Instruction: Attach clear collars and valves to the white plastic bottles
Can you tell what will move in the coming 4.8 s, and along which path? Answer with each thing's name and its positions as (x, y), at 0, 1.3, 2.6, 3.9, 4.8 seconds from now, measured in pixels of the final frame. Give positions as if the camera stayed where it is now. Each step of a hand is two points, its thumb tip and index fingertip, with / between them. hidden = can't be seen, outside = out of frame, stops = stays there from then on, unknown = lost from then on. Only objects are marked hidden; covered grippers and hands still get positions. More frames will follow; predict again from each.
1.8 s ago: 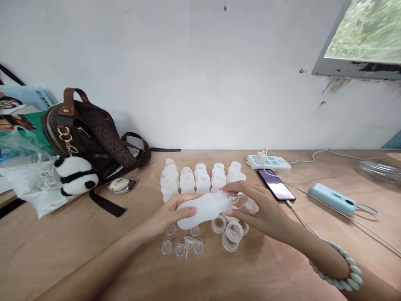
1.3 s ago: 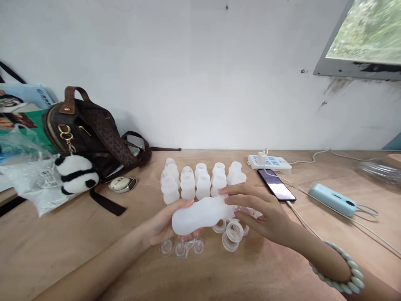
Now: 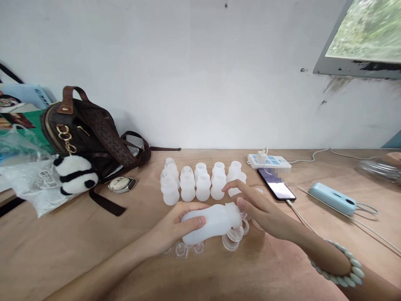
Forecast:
white plastic bottle: (208, 222) (202, 207) (207, 229) (188, 182) (188, 182)
clear collar with valve: (234, 215) (226, 196) (235, 221) (186, 191) hidden
clear dome cap: hidden (248, 202) (251, 220) (186, 186) hidden
left hand: (210, 217)/(216, 213) (203, 216)/(207, 193) (211, 239)/(219, 212) (167, 219)/(178, 214) (193, 208)/(193, 207)
right hand: (234, 204)/(225, 194) (251, 200)/(251, 199) (232, 237)/(226, 213) (234, 210)/(230, 206) (233, 211)/(227, 208)

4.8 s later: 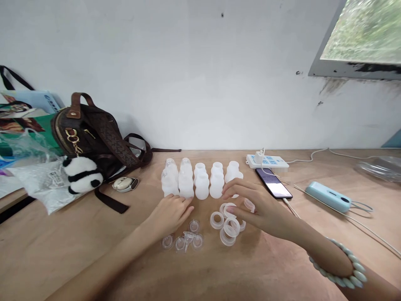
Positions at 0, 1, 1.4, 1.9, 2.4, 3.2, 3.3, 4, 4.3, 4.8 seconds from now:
clear screw collar: (229, 211) (223, 197) (214, 209) (211, 207) (210, 210) (207, 204) (207, 204) (210, 204) (208, 206) (224, 193)
clear spout valve: hidden (193, 205) (209, 207) (212, 207) (216, 210) (214, 201) (214, 201) (212, 204) (210, 205) (232, 192)
left hand: (192, 206)/(192, 205) (201, 213)/(198, 204) (218, 223)/(218, 205) (216, 219)/(217, 203) (218, 220)/(212, 204) (214, 205)/(207, 203) (214, 202)/(207, 203) (186, 189)/(193, 197) (187, 193)/(195, 200) (205, 203)/(197, 188)
right hand: (227, 206)/(222, 203) (229, 207)/(218, 192) (222, 213)/(210, 208) (212, 212)/(222, 210) (218, 209)/(229, 220) (213, 221)/(225, 209) (212, 222)/(222, 206) (210, 211)/(211, 202) (209, 214)/(210, 203) (222, 204)/(221, 194)

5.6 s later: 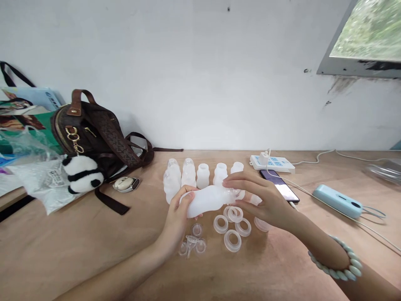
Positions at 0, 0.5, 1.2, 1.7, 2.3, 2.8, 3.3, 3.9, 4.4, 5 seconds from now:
white plastic bottle: (206, 200) (207, 201) (208, 202) (208, 202) (204, 197) (205, 199) (206, 200) (208, 209) (212, 203) (204, 181)
clear screw collar: (230, 195) (230, 197) (231, 199) (230, 198) (227, 194) (228, 196) (229, 195) (232, 207) (224, 190) hidden
clear spout valve: (237, 195) (239, 196) (238, 199) (237, 197) (235, 193) (237, 195) (238, 194) (241, 208) hidden hidden
clear dome cap: hidden hidden hidden hidden hidden (266, 178) (243, 195) (244, 208) (228, 186) (205, 173)
left hand: (195, 191)/(198, 197) (199, 198)/(200, 196) (199, 197)/(201, 196) (198, 192)/(203, 199) (196, 190)/(198, 191) (197, 192)/(199, 192) (194, 193)/(199, 195) (198, 198)/(202, 201) (218, 220)/(211, 210) (182, 214)/(182, 224)
right hand: (233, 201)/(224, 189) (229, 201)/(226, 189) (231, 190)/(226, 184) (225, 210)/(226, 197) (247, 171)/(249, 177) (260, 179)/(268, 182) (235, 205)/(232, 190) (225, 215)/(225, 201) (221, 200)/(221, 183) (202, 184)/(203, 170)

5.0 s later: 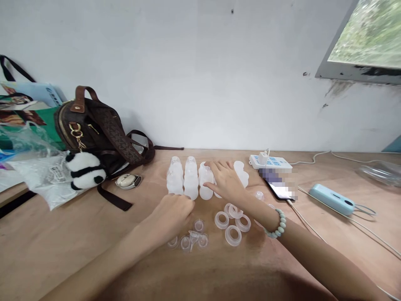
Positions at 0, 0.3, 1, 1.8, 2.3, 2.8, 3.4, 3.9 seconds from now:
clear screw collar: (236, 211) (236, 211) (236, 211) (223, 206) (218, 201) (219, 204) (218, 214) (219, 207)
clear spout valve: (199, 225) (199, 225) (206, 219) (212, 201) (218, 200) (225, 203) (229, 218) (225, 207)
right hand: (204, 182)/(206, 168) (213, 182)/(211, 167) (244, 215)/(239, 210) (227, 212)/(219, 200) (221, 211)/(221, 197) (224, 206)/(234, 218) (233, 220)/(246, 233) (218, 226)/(222, 200)

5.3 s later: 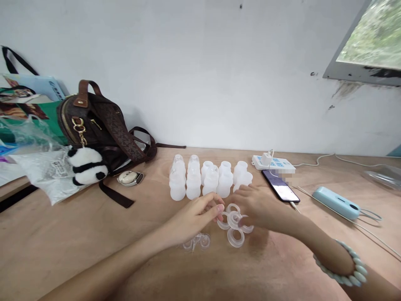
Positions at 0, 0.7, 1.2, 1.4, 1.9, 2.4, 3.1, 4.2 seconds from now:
white plastic bottle: (207, 166) (216, 153) (211, 196) (201, 194) (209, 205) (215, 214) (213, 213) (210, 214)
clear screw collar: (234, 220) (235, 219) (235, 219) (236, 218) (237, 202) (242, 212) (238, 212) (234, 204)
clear spout valve: (236, 218) (236, 218) (236, 218) (236, 217) (245, 203) (248, 211) (246, 212) (244, 200)
left hand: (225, 205)/(227, 211) (228, 213)/(229, 213) (208, 205)/(203, 190) (196, 197)/(193, 188) (202, 204)/(203, 197) (208, 221)/(209, 203) (209, 217)/(209, 204) (200, 221)/(211, 207)
right hand: (238, 216)/(231, 207) (226, 149)/(225, 150) (238, 195)/(240, 178) (234, 226)/(235, 213) (234, 211)/(233, 196) (238, 206)/(237, 199) (239, 201)/(233, 195) (256, 182)/(262, 194)

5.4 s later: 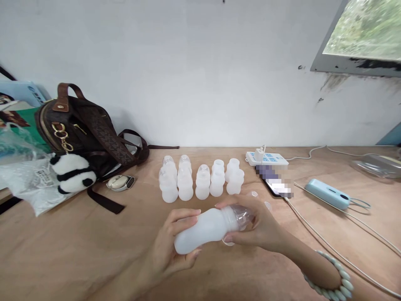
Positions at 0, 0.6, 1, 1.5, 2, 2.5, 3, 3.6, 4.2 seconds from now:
white plastic bottle: (200, 231) (206, 206) (206, 197) (199, 185) stops
clear screw collar: (229, 219) (226, 199) hidden hidden hidden hidden hidden hidden hidden
clear screw collar: (216, 221) (216, 221) (216, 221) (216, 221) (215, 220) (212, 210) (202, 217) (198, 225) (195, 233)
clear spout valve: (239, 217) (235, 197) hidden hidden hidden hidden hidden hidden hidden
clear spout valve: (187, 239) (187, 239) (187, 239) (187, 239) (187, 238) (191, 206) (202, 218) (205, 225) (206, 235)
clear dome cap: (242, 217) (237, 197) (210, 179) (200, 170) stops
left hand: (198, 245)/(198, 220) (194, 221)/(195, 199) (181, 212)/(183, 196) (179, 210)/(184, 198) (192, 246)/(190, 230) (192, 207)/(190, 213) (205, 224)/(208, 225) (209, 238)/(207, 219) (203, 252)/(201, 225)
right hand: (221, 242)/(217, 210) (220, 212)/(226, 193) (208, 196)/(205, 179) (203, 184)/(200, 166) (214, 214)/(217, 209) (211, 219)/(212, 203) (202, 229)/(206, 212) (207, 229)/(213, 241) (211, 235)/(223, 245)

